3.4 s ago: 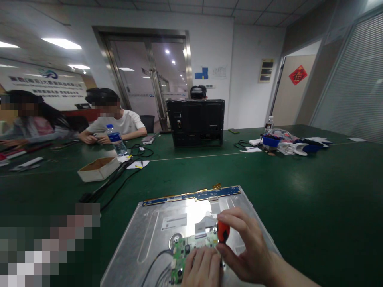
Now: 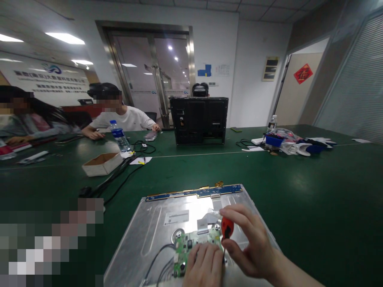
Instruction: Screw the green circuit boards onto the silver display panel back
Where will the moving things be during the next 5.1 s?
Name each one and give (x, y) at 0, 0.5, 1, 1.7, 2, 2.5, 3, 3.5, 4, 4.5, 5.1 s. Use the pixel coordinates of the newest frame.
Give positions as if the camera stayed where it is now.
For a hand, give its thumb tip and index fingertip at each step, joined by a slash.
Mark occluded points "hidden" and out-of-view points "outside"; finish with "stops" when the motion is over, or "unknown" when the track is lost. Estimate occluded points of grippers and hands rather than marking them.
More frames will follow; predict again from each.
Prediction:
right hand: (229, 241)/(220, 217) (231, 234)/(223, 217) (227, 237)/(227, 217) (226, 230)/(224, 219) (231, 231)/(224, 216) (233, 236)/(232, 220) (234, 235)/(228, 218) (235, 236)/(225, 218) (233, 234)/(224, 217) (229, 235)/(231, 217) (228, 233)/(224, 214)

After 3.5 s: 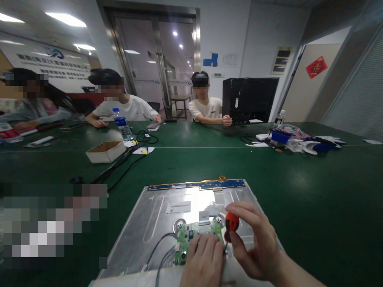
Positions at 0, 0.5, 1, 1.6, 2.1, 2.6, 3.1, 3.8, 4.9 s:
right hand: (238, 232)/(230, 214) (236, 230)/(229, 213) (232, 230)/(236, 213) (231, 228)/(228, 209) (234, 230)/(227, 210) (234, 228)/(227, 207) (229, 228)/(224, 210) (228, 234)/(223, 209) (231, 231)/(226, 213)

